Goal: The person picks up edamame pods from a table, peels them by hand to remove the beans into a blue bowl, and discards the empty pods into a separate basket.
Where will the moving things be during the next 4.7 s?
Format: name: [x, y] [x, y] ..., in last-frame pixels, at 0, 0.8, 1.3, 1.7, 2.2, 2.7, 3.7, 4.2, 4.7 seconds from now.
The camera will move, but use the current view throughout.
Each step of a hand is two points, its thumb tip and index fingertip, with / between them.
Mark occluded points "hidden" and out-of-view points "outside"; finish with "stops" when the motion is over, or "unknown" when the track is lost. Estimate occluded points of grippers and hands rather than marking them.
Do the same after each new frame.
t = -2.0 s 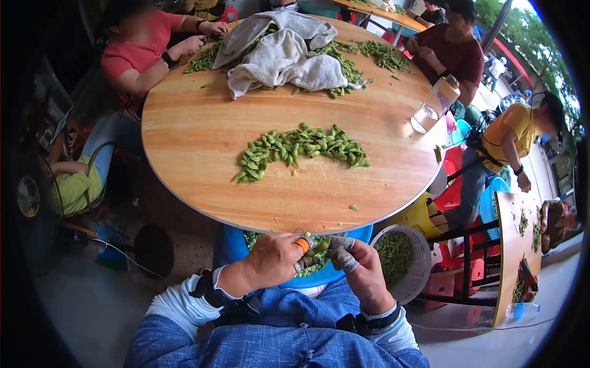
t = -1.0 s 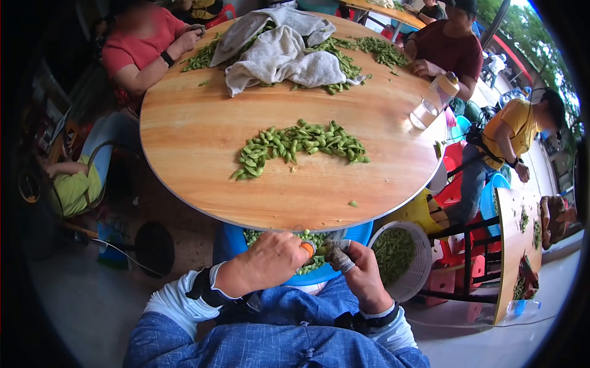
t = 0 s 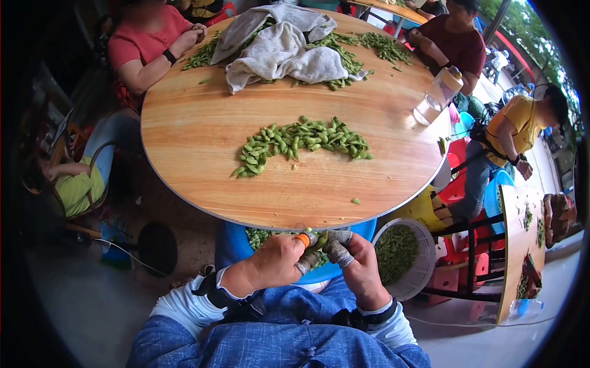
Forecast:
left hand: [309, 257]/[315, 242] [305, 260]/[305, 252] [304, 259]/[300, 256] [314, 257]/[312, 251] [305, 255]/[308, 239] [306, 253]/[312, 241] [298, 237]/[308, 232] [305, 256]/[305, 253] [307, 253]/[306, 249]
right hand: [331, 245]/[325, 236] [334, 249]/[326, 243] [331, 249]/[328, 249] [329, 248]/[322, 241] [326, 246]/[321, 239] [324, 246]/[319, 236] [331, 239]/[334, 234] [398, 248]/[395, 244] [361, 255]/[360, 249]

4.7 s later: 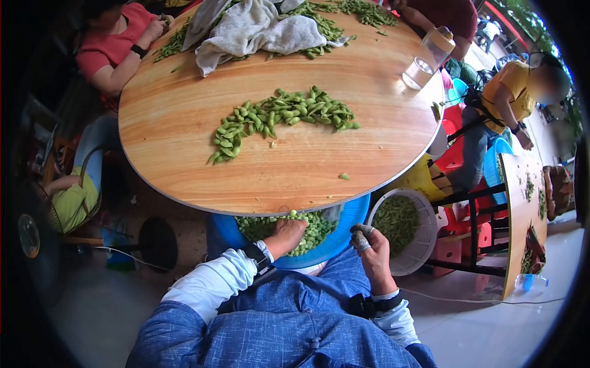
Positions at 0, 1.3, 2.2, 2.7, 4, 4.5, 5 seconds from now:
green edamame pod: hidden [276, 236] [282, 237] [282, 233] [315, 236] hidden hidden
left hand: [299, 235]/[298, 230] [273, 242]/[273, 240] [281, 246]/[278, 245] [282, 244]/[281, 242] [276, 247]/[287, 230] [353, 129]/[356, 125] [322, 110]/[321, 99]
right hand: [355, 235]/[354, 229] [288, 247]/[281, 233] [296, 250]/[286, 237] [292, 244]/[286, 232] [318, 242]/[315, 235] [398, 227]/[399, 221] [322, 199]/[319, 186]

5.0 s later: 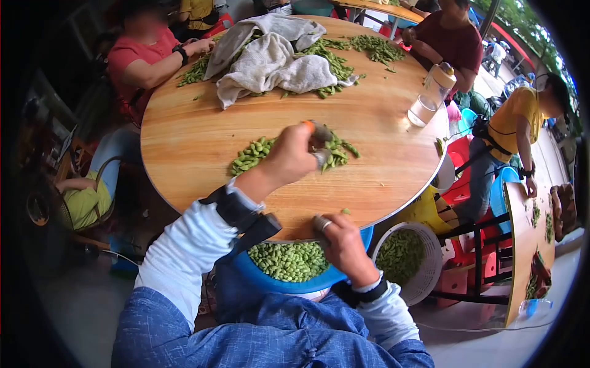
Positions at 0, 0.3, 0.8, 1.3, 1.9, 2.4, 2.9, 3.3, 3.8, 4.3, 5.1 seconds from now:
green edamame pod: [330, 140] [259, 193] [283, 250] [275, 238] [293, 260] [293, 261] [298, 254] [292, 249] [291, 242] [283, 244] [397, 209]
left hand: [326, 152]/[326, 141] [248, 188]/[248, 179] [276, 255]/[282, 259] [268, 251]/[271, 244] [268, 271]/[273, 259] [269, 267]/[271, 263] [285, 263]/[288, 253] [284, 254]/[292, 250] [278, 233]/[292, 244] [278, 237]/[287, 240] [289, 265]/[302, 250]
right hand: [323, 230]/[321, 218] [358, 226]/[360, 217] [294, 259]/[290, 249] [302, 253]/[302, 244] [308, 263]/[302, 255] [306, 262]/[299, 254] [304, 260]/[298, 254] [300, 258]/[294, 247] [300, 252]/[298, 243] [296, 253]/[290, 241] [401, 222]/[400, 212]

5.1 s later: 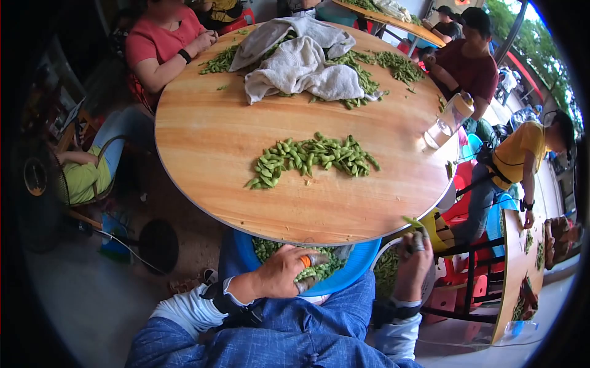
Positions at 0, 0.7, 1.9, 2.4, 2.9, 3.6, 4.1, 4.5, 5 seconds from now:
green edamame pod: hidden hidden [324, 230] [332, 241] [334, 244] [322, 251] [312, 256] hidden hidden
green edamame pod: hidden hidden [332, 220] [332, 220] [332, 220] [332, 220] [332, 220] [333, 221] [324, 238]
left hand: [312, 267]/[327, 254] [304, 164]/[305, 162] [309, 246]/[312, 235] [308, 252]/[312, 243] [311, 254]/[312, 248] [323, 258]/[324, 251] [303, 256]/[312, 257] [320, 243]/[324, 225] [337, 232]/[335, 236]
right hand: [416, 234]/[416, 225] [383, 249]/[379, 244] [339, 243]/[334, 230] [339, 250]/[333, 244] [339, 255]/[333, 248] [331, 258]/[326, 247] [320, 268]/[320, 260] [400, 261]/[401, 255] [361, 256]/[359, 245]

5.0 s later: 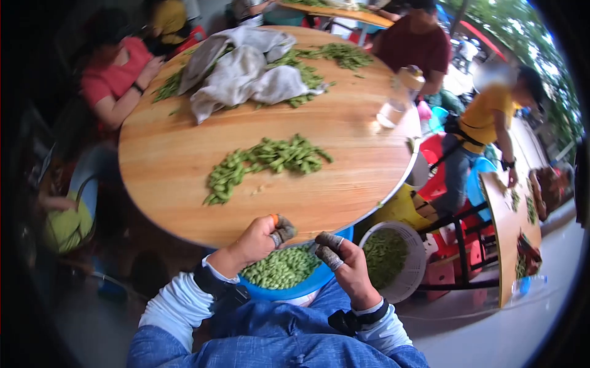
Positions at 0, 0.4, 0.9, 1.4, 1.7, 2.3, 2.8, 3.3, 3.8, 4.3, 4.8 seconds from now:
green edamame pod: [284, 239] [278, 255] [277, 254] [277, 255] [281, 253] [274, 254] [275, 259] hidden hidden hidden hidden
green edamame pod: hidden hidden hidden hidden hidden hidden hidden hidden [256, 187] [276, 243] [275, 252]
left hand: [292, 232]/[293, 236] [270, 249]/[277, 242] [271, 254]/[275, 240] [265, 262]/[268, 244] [268, 264]/[274, 244] [270, 258]/[275, 246] [265, 267]/[273, 255] [273, 169]/[274, 159] [257, 197]/[256, 188] [272, 251]/[272, 250] [267, 251]/[265, 252]
right hand: [321, 251]/[319, 240] [288, 260]/[281, 251] [282, 262]/[276, 255] [279, 253]/[275, 249] [285, 256]/[279, 246] [281, 261]/[273, 250] [280, 266]/[277, 259] [365, 252]/[366, 246] [309, 248]/[306, 241] [281, 245]/[274, 243] [285, 251]/[276, 249]

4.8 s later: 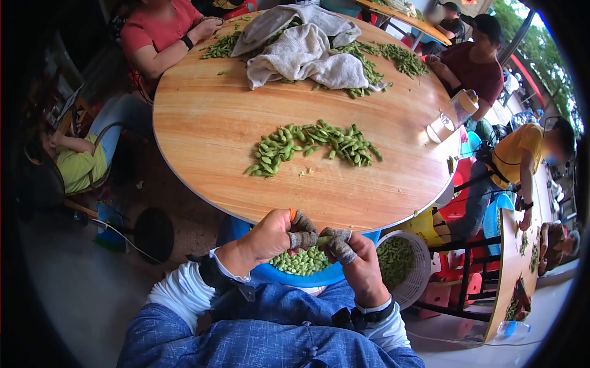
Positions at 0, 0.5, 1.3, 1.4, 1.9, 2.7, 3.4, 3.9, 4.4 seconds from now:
green edamame pod: [323, 241] [324, 242] [320, 241] [319, 238] [326, 243] [313, 245] [331, 248] [326, 248] [331, 250]
left hand: [317, 238]/[312, 238] [319, 240]/[313, 241] [313, 237]/[326, 239] [306, 226]/[325, 236] [322, 242]/[312, 249] [308, 247]/[317, 242] [317, 260]/[327, 247] [322, 261]/[330, 252] [311, 256]/[324, 251]
right hand: [334, 242]/[323, 237] [334, 244]/[326, 238] [329, 247]/[322, 233] [328, 246]/[322, 232] [335, 250]/[327, 242] [322, 259]/[324, 249] [338, 253]/[334, 251] [333, 256]/[327, 249] [335, 258]/[337, 250]

